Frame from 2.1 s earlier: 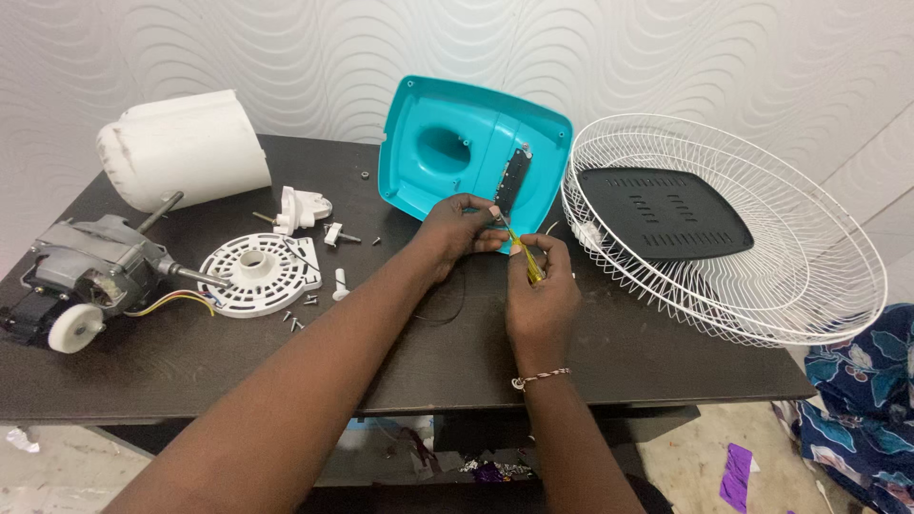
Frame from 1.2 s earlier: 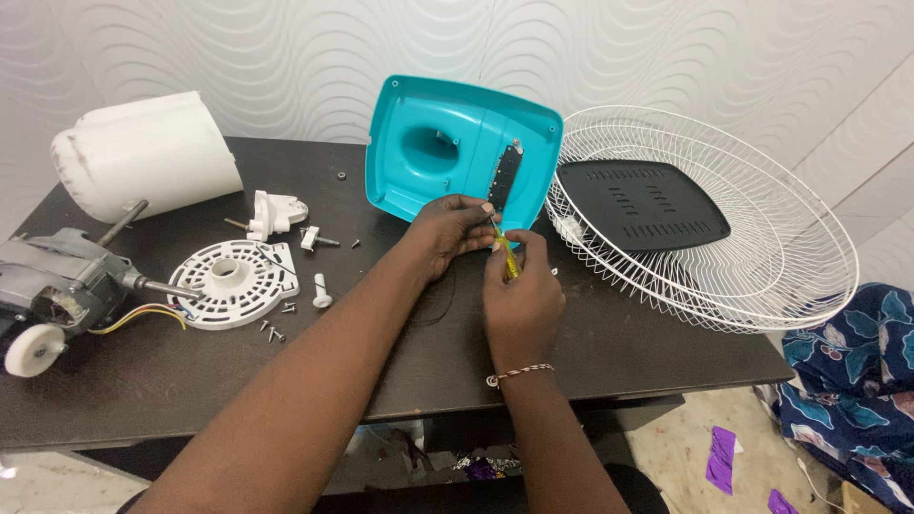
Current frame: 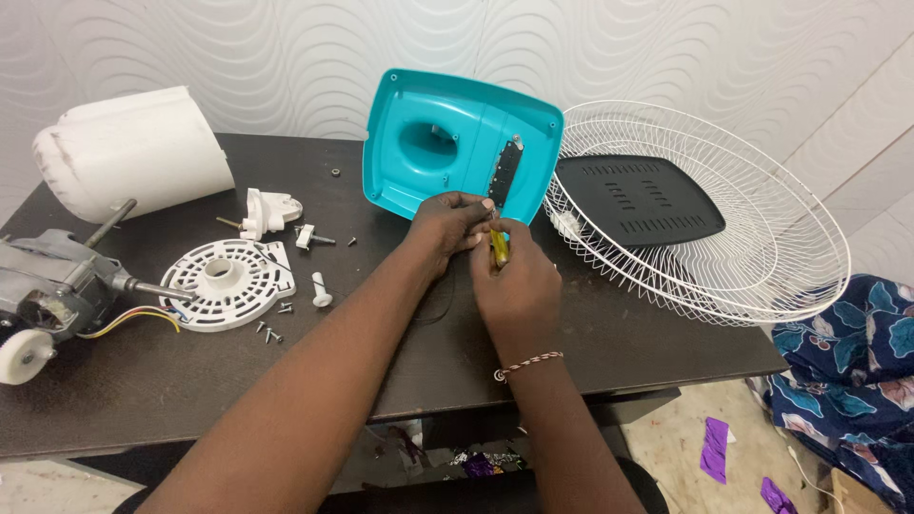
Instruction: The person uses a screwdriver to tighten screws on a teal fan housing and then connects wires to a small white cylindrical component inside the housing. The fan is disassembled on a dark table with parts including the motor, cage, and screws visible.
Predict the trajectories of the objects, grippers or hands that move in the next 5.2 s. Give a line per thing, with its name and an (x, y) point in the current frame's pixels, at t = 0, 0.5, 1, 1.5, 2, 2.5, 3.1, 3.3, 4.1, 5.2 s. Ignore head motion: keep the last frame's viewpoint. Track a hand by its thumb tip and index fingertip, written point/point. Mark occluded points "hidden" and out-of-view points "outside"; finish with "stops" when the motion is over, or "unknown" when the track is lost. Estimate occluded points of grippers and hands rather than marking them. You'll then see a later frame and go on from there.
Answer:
yellow-handled screwdriver: (498, 243) (499, 226) (488, 254) (510, 244) (540, 251) (481, 221) (495, 219) (499, 218) (528, 263) (525, 221)
left hand: (489, 202)/(486, 208) (487, 201)/(486, 206) (487, 202)/(487, 208) (485, 202)/(485, 208) (469, 205)/(480, 206) (460, 196)/(472, 204) (452, 191)/(472, 203) (465, 202)/(477, 210) (485, 211)/(486, 201) (485, 207)/(485, 205)
right hand: (481, 237)/(495, 223) (486, 229)/(496, 206) (483, 265)/(482, 243) (499, 243)/(513, 232) (548, 237)/(561, 225) (466, 229)/(466, 216) (466, 235)/(474, 221) (483, 210)/(491, 206) (501, 202)/(503, 207) (494, 215)/(502, 211)

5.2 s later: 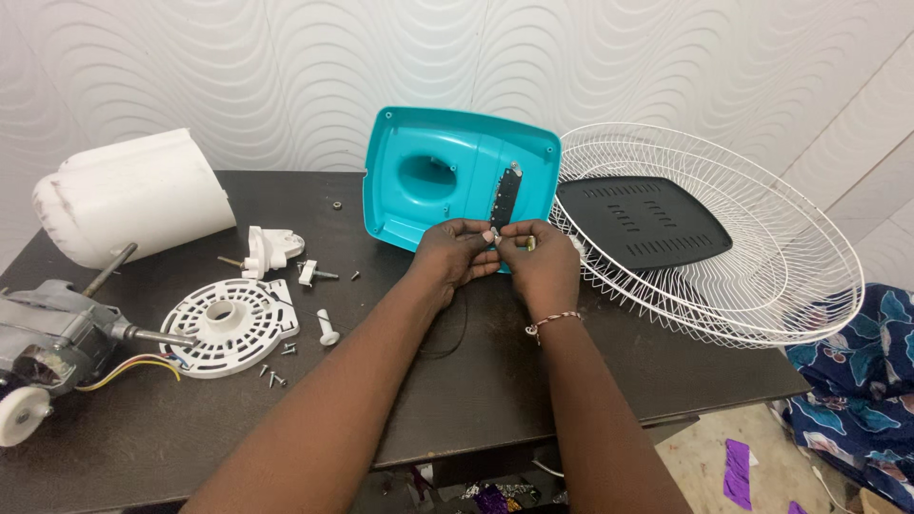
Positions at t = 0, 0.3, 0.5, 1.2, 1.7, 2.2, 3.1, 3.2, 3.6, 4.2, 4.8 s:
yellow-handled screwdriver: (531, 244) (530, 237) (533, 239) (545, 247) (556, 253) (540, 267) (522, 274) stops
right hand: (500, 239)/(507, 235) (498, 239)/(512, 234) (494, 237)/(510, 236) (501, 238)/(509, 233) (559, 239)/(562, 216) (543, 284)/(568, 279) (519, 283)/(540, 286) (519, 284)/(541, 288) (517, 280)/(540, 286) (517, 281)/(540, 286) (523, 278)/(533, 271)

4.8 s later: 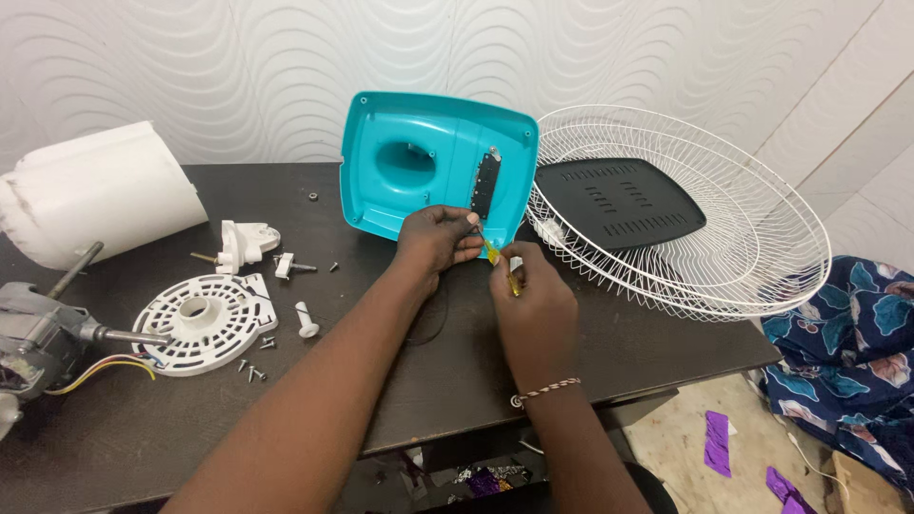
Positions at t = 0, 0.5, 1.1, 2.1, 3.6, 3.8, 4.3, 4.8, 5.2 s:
yellow-handled screwdriver: (496, 257) (497, 258) (491, 256) (486, 248) (491, 252) (485, 246) (484, 244) (483, 241) (482, 237)
right hand: (500, 265)/(510, 258) (491, 261)/(507, 257) (483, 261)/(503, 262) (486, 243)/(488, 259) (483, 248)/(499, 253) (491, 245)/(482, 267) (495, 238)/(482, 254) (483, 244)/(481, 253) (471, 235)/(478, 252)

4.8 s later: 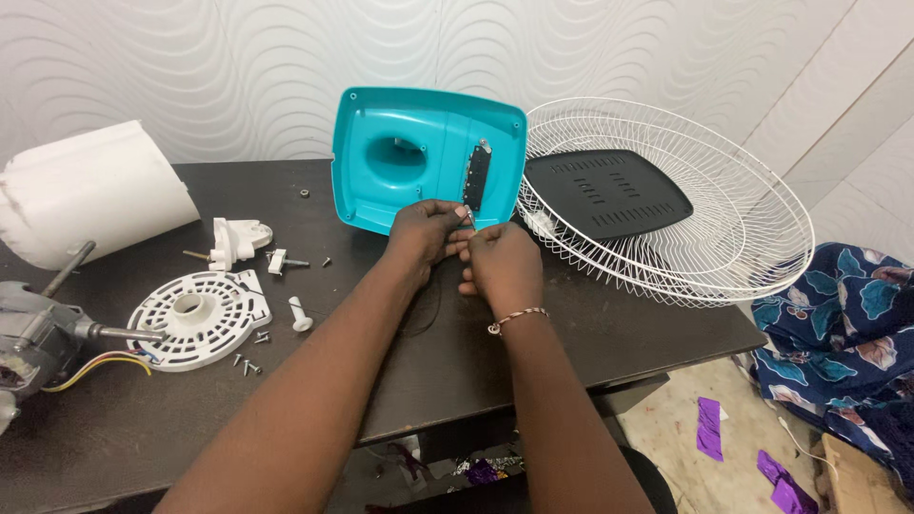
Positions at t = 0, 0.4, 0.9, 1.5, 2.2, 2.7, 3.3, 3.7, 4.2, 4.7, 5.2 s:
yellow-handled screwdriver: (474, 233) (473, 229) (472, 230) (470, 227) (476, 252) (471, 229) (497, 247) (491, 243) (476, 248) stops
right hand: (474, 235)/(472, 245) (462, 228)/(470, 244) (472, 234)/(463, 247) (459, 232)/(456, 240) (475, 223)/(460, 228) (457, 235)/(462, 224) (490, 257)/(505, 235) (485, 257)/(498, 238) (472, 263)/(488, 252) (473, 260)/(487, 250) (466, 255)/(481, 264)

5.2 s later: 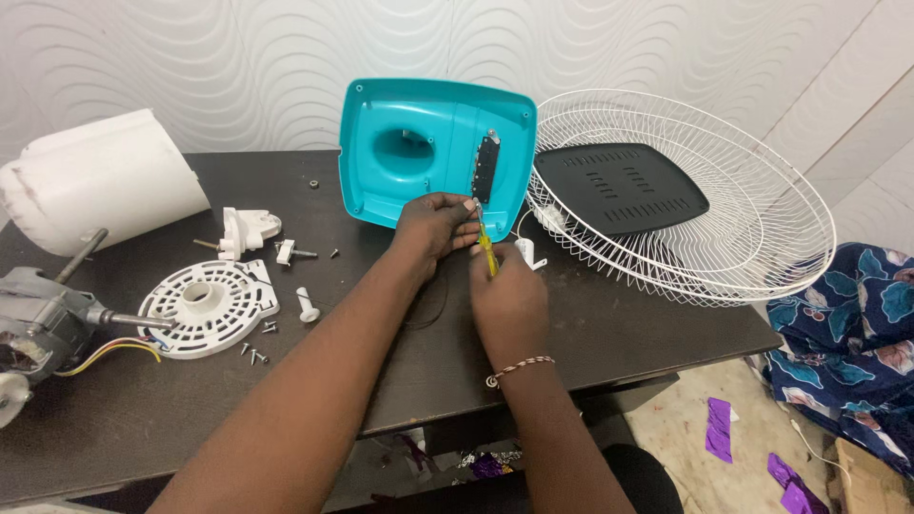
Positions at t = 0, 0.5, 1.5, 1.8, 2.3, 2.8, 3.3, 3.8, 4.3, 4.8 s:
yellow-handled screwdriver: (486, 246) (492, 239) (485, 238) (486, 243) (487, 234) (481, 237) (482, 242) (482, 238) (481, 240) (456, 222)
thin black wire: (443, 308) (442, 308) (442, 309) (441, 309) (441, 312) (440, 309) (440, 308) (440, 310) (441, 311) (431, 326)
right hand: (477, 252)/(492, 260) (491, 245)/(497, 258) (489, 240)/(478, 265) (470, 251)/(498, 254) (486, 237)/(488, 263) (483, 242)/(483, 271) (495, 237)/(467, 248) (481, 240)/(478, 251) (491, 240)/(483, 245) (457, 231)/(460, 233)

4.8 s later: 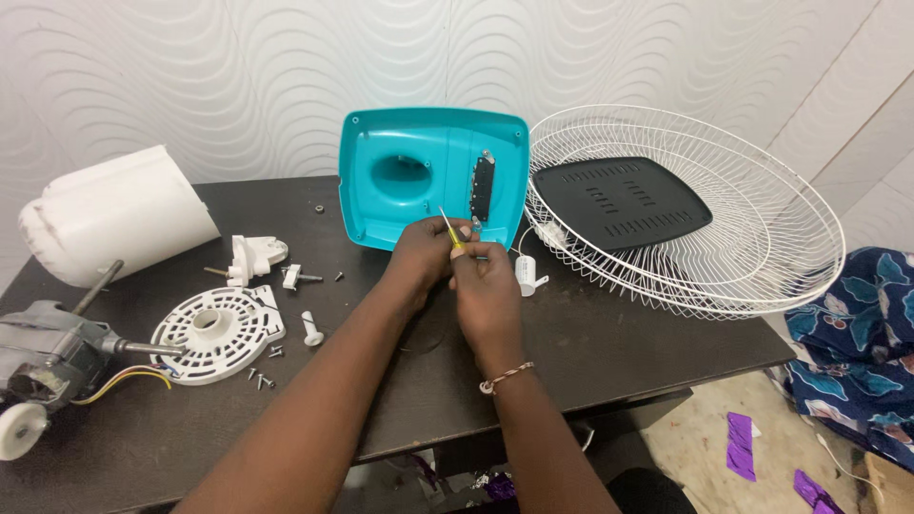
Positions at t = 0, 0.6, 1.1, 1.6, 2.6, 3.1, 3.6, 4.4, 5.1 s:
yellow-handled screwdriver: (456, 240) (427, 278) (410, 305) (407, 316) stops
thin black wire: (436, 343) (405, 359) (399, 320) (392, 275) (423, 212) (491, 220) (479, 233) (460, 300) (621, 122)
teal fan base housing: (433, 180) (433, 180) (433, 180) (433, 180) (433, 180) (433, 180) (452, 200) (407, 154) (344, 181)
left hand: (466, 227)/(471, 230) (355, 307)/(353, 295) (337, 332)/(343, 315) (362, 281)/(360, 259) (350, 163)/(359, 174) (373, 123)/(372, 172) (374, 110)/(383, 156) (339, 81)/(349, 95) (224, 148)/(270, 149)
right hand: (457, 249)/(460, 250) (427, 289)/(430, 266) (416, 322)/(420, 297) (420, 296)/(412, 289) (433, 281)/(458, 254) (499, 272)/(481, 264) (493, 275)/(471, 272) (499, 289)/(479, 269) (657, 158)/(662, 149)

